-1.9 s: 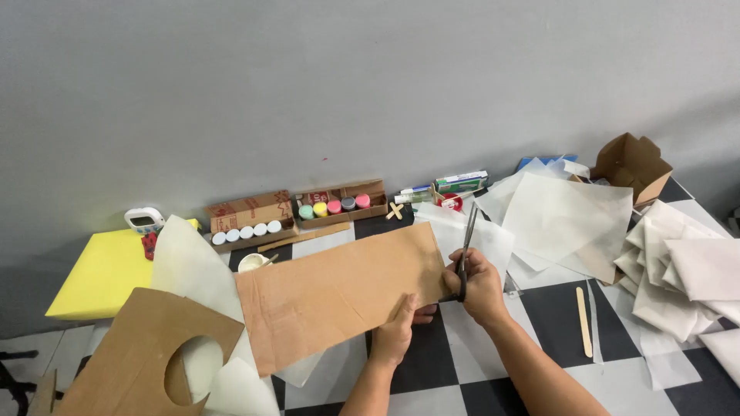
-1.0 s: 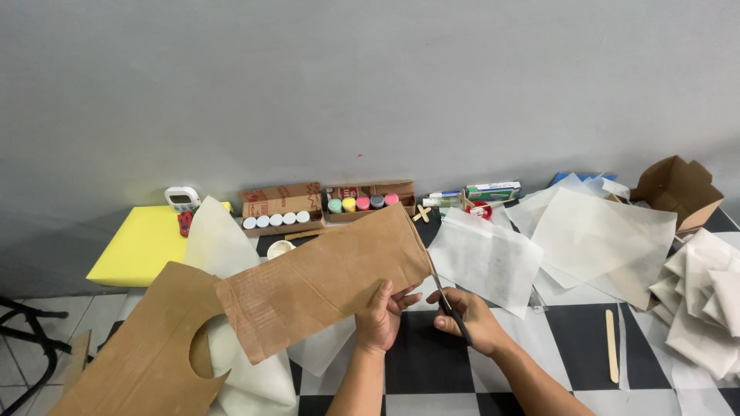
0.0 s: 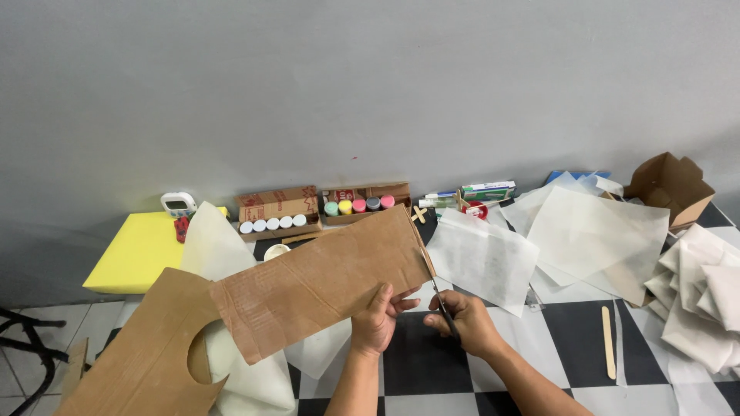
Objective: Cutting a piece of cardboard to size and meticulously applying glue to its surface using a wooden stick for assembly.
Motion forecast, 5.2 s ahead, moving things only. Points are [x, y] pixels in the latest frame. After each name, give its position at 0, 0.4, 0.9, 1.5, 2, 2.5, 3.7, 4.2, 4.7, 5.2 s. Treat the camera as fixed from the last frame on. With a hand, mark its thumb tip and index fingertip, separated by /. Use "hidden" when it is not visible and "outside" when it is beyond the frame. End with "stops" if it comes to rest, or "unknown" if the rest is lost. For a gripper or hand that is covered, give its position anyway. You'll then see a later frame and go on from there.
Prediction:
long rectangular cardboard piece: [324, 281] [328, 282] [336, 281] [343, 283] [348, 283] [350, 285] [360, 284] [360, 283] [354, 283] [347, 268]
black-handled scissors: [441, 300] [444, 300] [450, 296] [453, 293] [460, 291] [462, 290] [471, 287] [472, 287] [480, 269] [484, 277]
left hand: [391, 284]/[402, 276] [397, 287]/[407, 300] [406, 291]/[423, 289] [411, 294]/[427, 292] [416, 296]/[431, 294] [419, 297]/[436, 299] [428, 303]/[443, 301] [427, 302]/[446, 299] [421, 300]/[432, 294] [398, 300]/[401, 306]
right hand: [423, 319]/[434, 314] [427, 316]/[437, 310] [433, 311]/[440, 307] [436, 312]/[442, 292] [438, 308]/[445, 286] [442, 304]/[449, 304] [448, 298]/[455, 297] [447, 298]/[459, 302] [457, 290]/[459, 283] [470, 288]/[477, 266]

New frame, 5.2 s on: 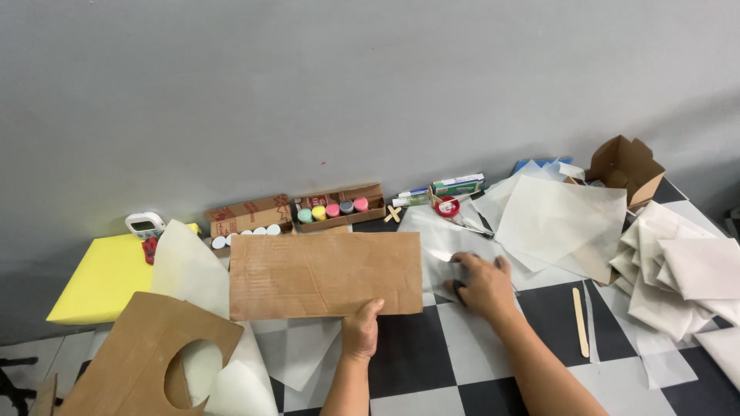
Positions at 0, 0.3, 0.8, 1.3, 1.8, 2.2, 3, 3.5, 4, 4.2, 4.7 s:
long rectangular cardboard piece: [326, 275] [311, 275] [414, 290] [380, 308] [380, 309] [396, 310] [393, 296] [365, 252] [362, 248] stops
black-handled scissors: [456, 273] [450, 289] [505, 266] [463, 308] [463, 308] [463, 308] [463, 308] [476, 284] [483, 274] [481, 265] [526, 242]
small translucent white sheet: [453, 250] [425, 293] [414, 301] stops
stack of white paper sheets: [560, 223] [560, 223] [560, 223] [560, 235] [646, 184] [549, 239] [549, 239] [549, 239] [549, 239] [549, 239] [552, 229]
large translucent paper sheet: [296, 349] [296, 349] [296, 349] [296, 349] [296, 349] [296, 349] [287, 359] [337, 361] stops
left hand: [380, 302]/[383, 308] [357, 301]/[352, 314] [387, 320]/[390, 297] [354, 325]/[342, 300] [371, 334]/[353, 304] [423, 380]/[392, 309] [343, 312]/[319, 296] [299, 294]/[304, 284] stops
right hand: [448, 283]/[454, 261] [446, 315]/[434, 276] [511, 294]/[507, 262] [503, 266]/[516, 246] [639, 215]/[637, 215] [472, 272]/[481, 247] [447, 282]/[459, 259] [480, 297]/[478, 266] [509, 308]/[498, 285] [504, 298]/[492, 271] [523, 264]/[529, 255]

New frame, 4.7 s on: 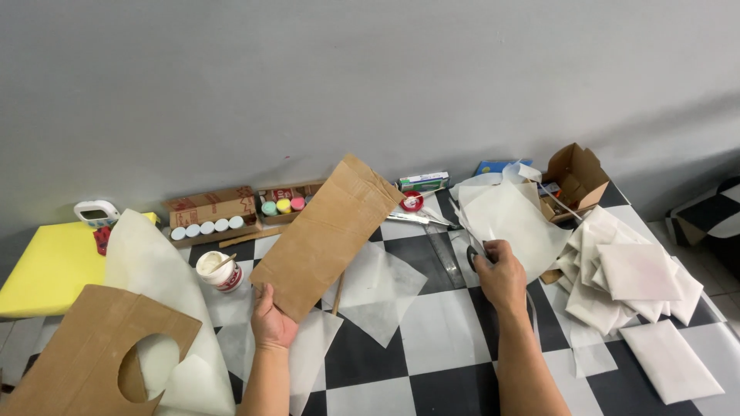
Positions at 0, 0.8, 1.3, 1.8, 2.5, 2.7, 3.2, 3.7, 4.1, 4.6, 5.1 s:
long rectangular cardboard piece: [326, 237] [325, 235] [319, 232] [314, 229] [314, 229] [326, 229] [384, 245] [326, 214] [332, 216] [354, 227] [353, 225]
black-handled scissors: [476, 245] [483, 243] [569, 232] [507, 238] [503, 252] [458, 249] [423, 250] [379, 276] [345, 308] stops
stack of white paper sheets: [509, 226] [507, 219] [569, 212] [486, 232] [504, 227] [499, 240] stops
left hand: [266, 283]/[268, 270] [265, 282]/[268, 267] [260, 286]/[265, 270] [255, 286]/[264, 270] [257, 284]/[263, 272] [264, 280]/[270, 266] [310, 287]/[320, 268] [293, 278]/[294, 267] [287, 278]/[288, 266] [310, 285]/[309, 268] [306, 282]/[308, 268]
right hand: [480, 259]/[486, 251] [492, 262]/[491, 238] [551, 227]/[565, 221] [500, 228]/[513, 212] [504, 246]/[515, 239] [454, 247]/[480, 227] [431, 241]/[444, 218] [399, 284]/[394, 254] [370, 323]/[369, 299] [360, 318]/[364, 308] [359, 318]/[362, 306]

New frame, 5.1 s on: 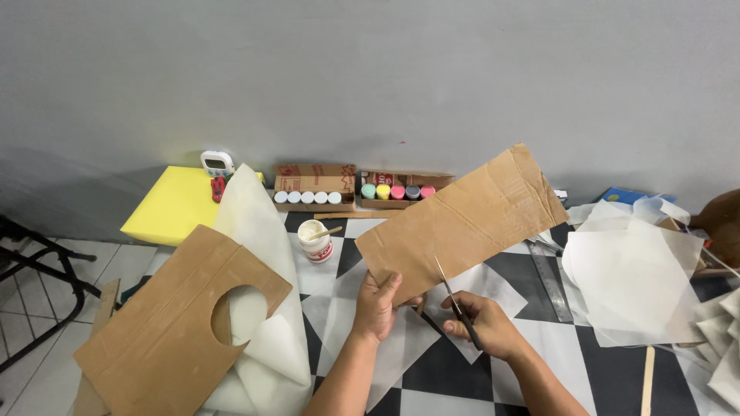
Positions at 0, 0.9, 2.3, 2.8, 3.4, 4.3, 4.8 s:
long rectangular cardboard piece: [460, 225] [457, 222] [458, 225] [457, 225] [464, 229] [463, 227] [438, 277]
black-handled scissors: [454, 306] [452, 305] [451, 304] [451, 303] [455, 302] [460, 302] [484, 327]
left hand: [401, 272]/[401, 258] [393, 270]/[392, 254] [395, 272]/[391, 252] [395, 273]/[390, 255] [402, 277]/[397, 260] [405, 279]/[405, 265] [383, 278]/[396, 263]
right hand: [443, 324]/[444, 312] [438, 326]/[440, 308] [437, 324]/[446, 318] [436, 324]/[447, 319] [440, 323]/[449, 315] [442, 322]/[458, 318] [483, 358]/[489, 344]

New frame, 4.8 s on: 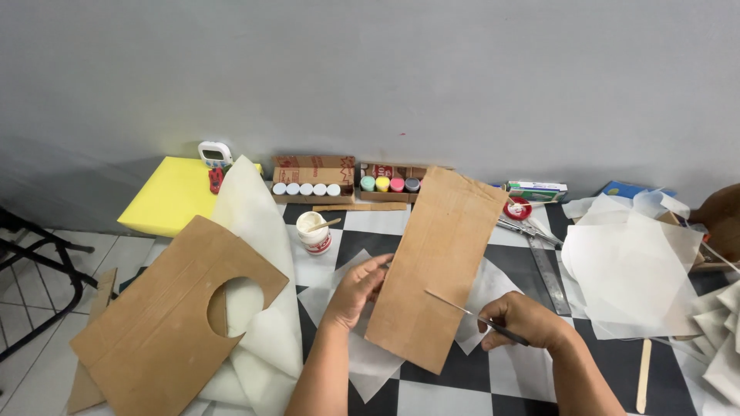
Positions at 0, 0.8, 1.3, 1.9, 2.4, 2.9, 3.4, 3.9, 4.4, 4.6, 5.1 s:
long rectangular cardboard piece: [438, 269] [383, 243] [407, 259] [376, 248] [384, 254] [386, 251] [386, 251] [391, 253] [392, 253] [395, 257] [384, 260]
black-handled scissors: [483, 320] [513, 258] [527, 259] [442, 307] [442, 308] [442, 306] [440, 305] [442, 301] [444, 302] stops
left hand: [383, 270]/[396, 256] [410, 275]/[417, 280] [424, 283]/[438, 291] [405, 267]/[420, 277] [414, 272]/[429, 281] [414, 272]/[428, 282] [414, 271]/[427, 280] [420, 277]/[423, 280] [422, 276]/[427, 288] [428, 279]/[434, 293] [427, 279]/[426, 298]
right hand: [482, 350]/[488, 337] [494, 287]/[483, 268] [498, 273]/[507, 269] [429, 333]/[433, 317] [427, 329]/[432, 314] [425, 325]/[437, 315] [422, 322]/[436, 316] [425, 321]/[437, 314] [425, 320]/[442, 315] [428, 318]/[439, 310] [427, 317]/[446, 314]

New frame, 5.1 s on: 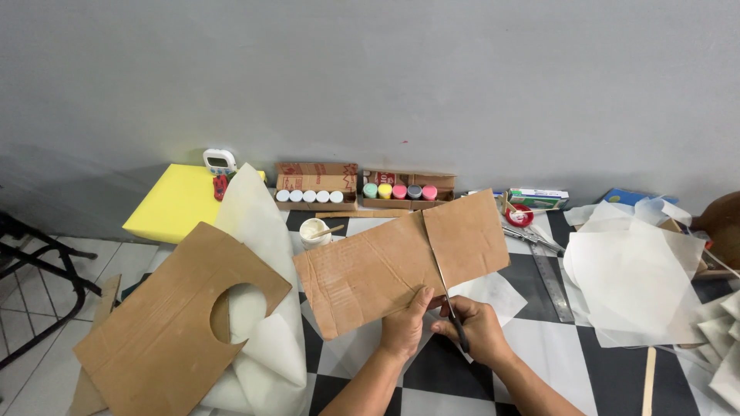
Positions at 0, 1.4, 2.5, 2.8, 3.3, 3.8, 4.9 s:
long rectangular cardboard piece: [387, 268] [398, 271] [416, 255] [424, 260] [412, 239] [432, 250] [434, 255]
black-handled scissors: [451, 307] [490, 276] [499, 260] [494, 258] [584, 258] [540, 258] [540, 258]
small square cardboard piece: hidden [477, 257] [480, 265] [460, 304] [513, 249] [475, 253] [472, 254]
left hand: [430, 286]/[429, 306] [446, 301]/[457, 304] [381, 273]/[378, 266] [383, 274]/[379, 266] [379, 265]/[379, 259] [404, 273]/[404, 266] [413, 283]/[420, 272]
right hand: [430, 325]/[449, 322] [460, 295]/[467, 282] [500, 286]/[504, 262] [474, 275]/[487, 259] [545, 253]/[567, 251] [507, 254]/[525, 254] [505, 253]/[526, 254]

